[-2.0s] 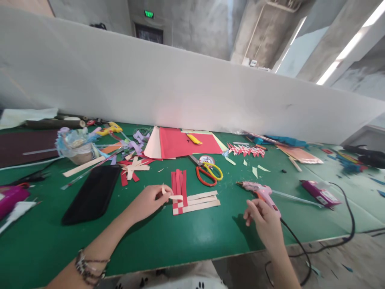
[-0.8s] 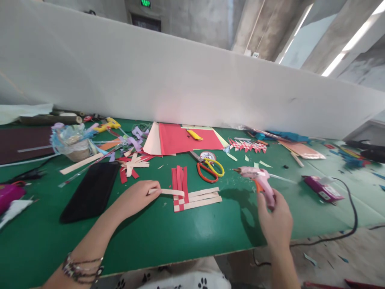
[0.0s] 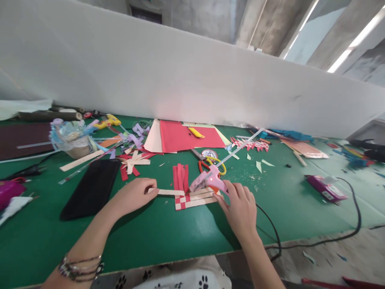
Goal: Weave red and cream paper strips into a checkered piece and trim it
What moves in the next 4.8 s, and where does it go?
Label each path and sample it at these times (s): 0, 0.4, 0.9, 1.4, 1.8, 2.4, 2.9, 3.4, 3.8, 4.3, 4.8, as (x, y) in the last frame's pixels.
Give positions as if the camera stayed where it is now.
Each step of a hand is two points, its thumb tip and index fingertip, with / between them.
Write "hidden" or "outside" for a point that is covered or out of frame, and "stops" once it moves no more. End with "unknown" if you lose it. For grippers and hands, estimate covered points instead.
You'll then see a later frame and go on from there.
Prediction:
pink hot glue gun: (211, 178) (211, 177) (215, 178) (223, 178) (235, 179) (248, 180) (268, 183) (271, 187) stops
left hand: (157, 189)/(148, 197) (161, 186)/(155, 195) (161, 185)/(155, 193) (161, 185)/(155, 194) (161, 186)/(155, 194) (161, 186)/(155, 194) (163, 186)/(157, 194) (179, 203)/(179, 195) (179, 209)/(182, 200) stops
right hand: (217, 192)/(224, 184) (218, 192)/(223, 183) (223, 192)/(227, 183) (232, 192)/(237, 184) (243, 193)/(248, 186) (254, 193)/(260, 188) (269, 193)/(282, 193) (189, 196)/(188, 181) (212, 180)/(210, 176) (220, 187)/(214, 183) (222, 186)/(214, 186)

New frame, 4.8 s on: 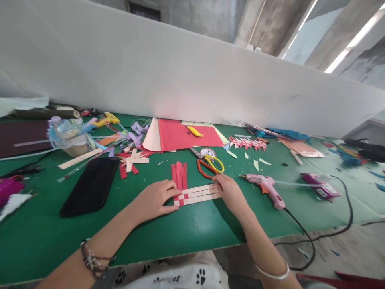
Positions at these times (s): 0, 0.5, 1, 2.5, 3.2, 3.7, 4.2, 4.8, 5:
red and cream woven paper piece: (187, 193) (187, 193) (187, 193) (187, 193) (187, 193) (187, 189) (187, 186) (181, 172) (180, 168)
right hand: (220, 185)/(212, 184) (196, 202)/(193, 190) (188, 207)/(191, 193) (214, 196)/(214, 189) (217, 193)/(217, 187) (192, 205)/(190, 198) (225, 199)/(219, 194) (242, 203)/(238, 195) (225, 200)/(225, 189)

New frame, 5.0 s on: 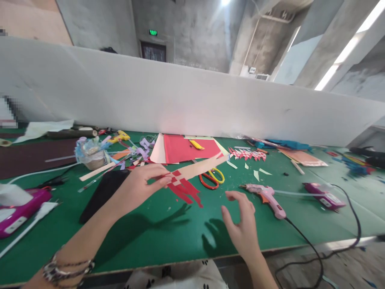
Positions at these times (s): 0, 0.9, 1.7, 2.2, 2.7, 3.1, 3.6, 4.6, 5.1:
red and cream woven paper piece: (184, 177) (184, 219) (184, 216) (185, 215) (185, 212) stops
left hand: (172, 177)/(171, 185) (170, 228)/(168, 223) (175, 226)/(175, 216) (173, 228)/(180, 228) (183, 229)/(182, 223) (186, 223)/(183, 221) (180, 215)/(181, 218) (175, 215)/(175, 220) (174, 216)/(176, 220)
right hand: (225, 206)/(225, 197) (197, 227)/(194, 207) (185, 230)/(179, 212) (209, 222)/(200, 209) (207, 222)/(202, 217) (211, 211)/(206, 213) (212, 207)/(214, 214) (212, 215)/(212, 217) (191, 215)/(194, 205)

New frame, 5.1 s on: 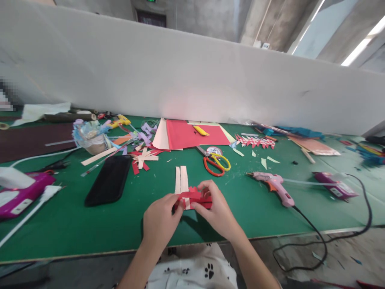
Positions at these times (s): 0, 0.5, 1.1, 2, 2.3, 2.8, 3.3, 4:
pink hot glue gun: (275, 182) (275, 182) (275, 182) (274, 182) (279, 180) (232, 186) (216, 192) (221, 191)
left hand: (178, 201)/(179, 205) (178, 201)/(178, 207) (178, 201)/(178, 208) (178, 200)/(175, 211) (177, 200)/(177, 206) (175, 197)/(173, 213) stops
right hand: (195, 201)/(198, 191) (221, 185)/(221, 186) (248, 190)/(248, 191) (276, 189)/(279, 194) (281, 187)/(282, 192) (232, 202)/(239, 188) (220, 204)/(223, 193) (229, 202)/(228, 193)

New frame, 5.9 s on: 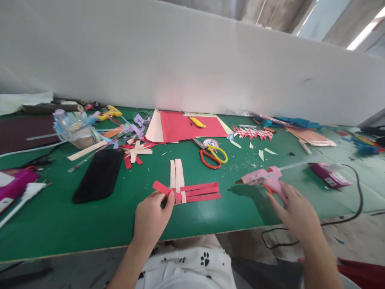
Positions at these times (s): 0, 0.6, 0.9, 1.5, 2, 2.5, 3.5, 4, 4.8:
left hand: (170, 193)/(167, 207) (177, 200)/(177, 200) (178, 211)/(179, 205) (176, 211)/(180, 205) stops
right hand: (266, 193)/(272, 183) (216, 184)/(215, 173) (195, 188)/(195, 174) (217, 191)/(211, 188) (216, 194)/(209, 190) (220, 193)/(212, 187) (198, 209)/(193, 200) (212, 205)/(209, 201) (215, 203)/(205, 201)

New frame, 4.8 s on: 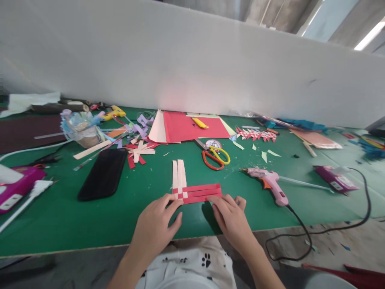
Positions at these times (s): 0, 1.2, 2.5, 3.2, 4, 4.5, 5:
pink hot glue gun: (269, 180) (269, 180) (270, 169) (214, 179) (213, 178) (221, 177) (233, 177)
left hand: (177, 211)/(182, 205) (180, 204)/(180, 206) (165, 181)/(169, 188) (158, 184)/(158, 193) stops
right hand: (217, 204)/(207, 201) (205, 179)/(197, 175) (271, 178)/(270, 181) (214, 192)/(219, 181) (219, 190)/(219, 181) (227, 189)/(227, 181) (239, 189)/(239, 182)

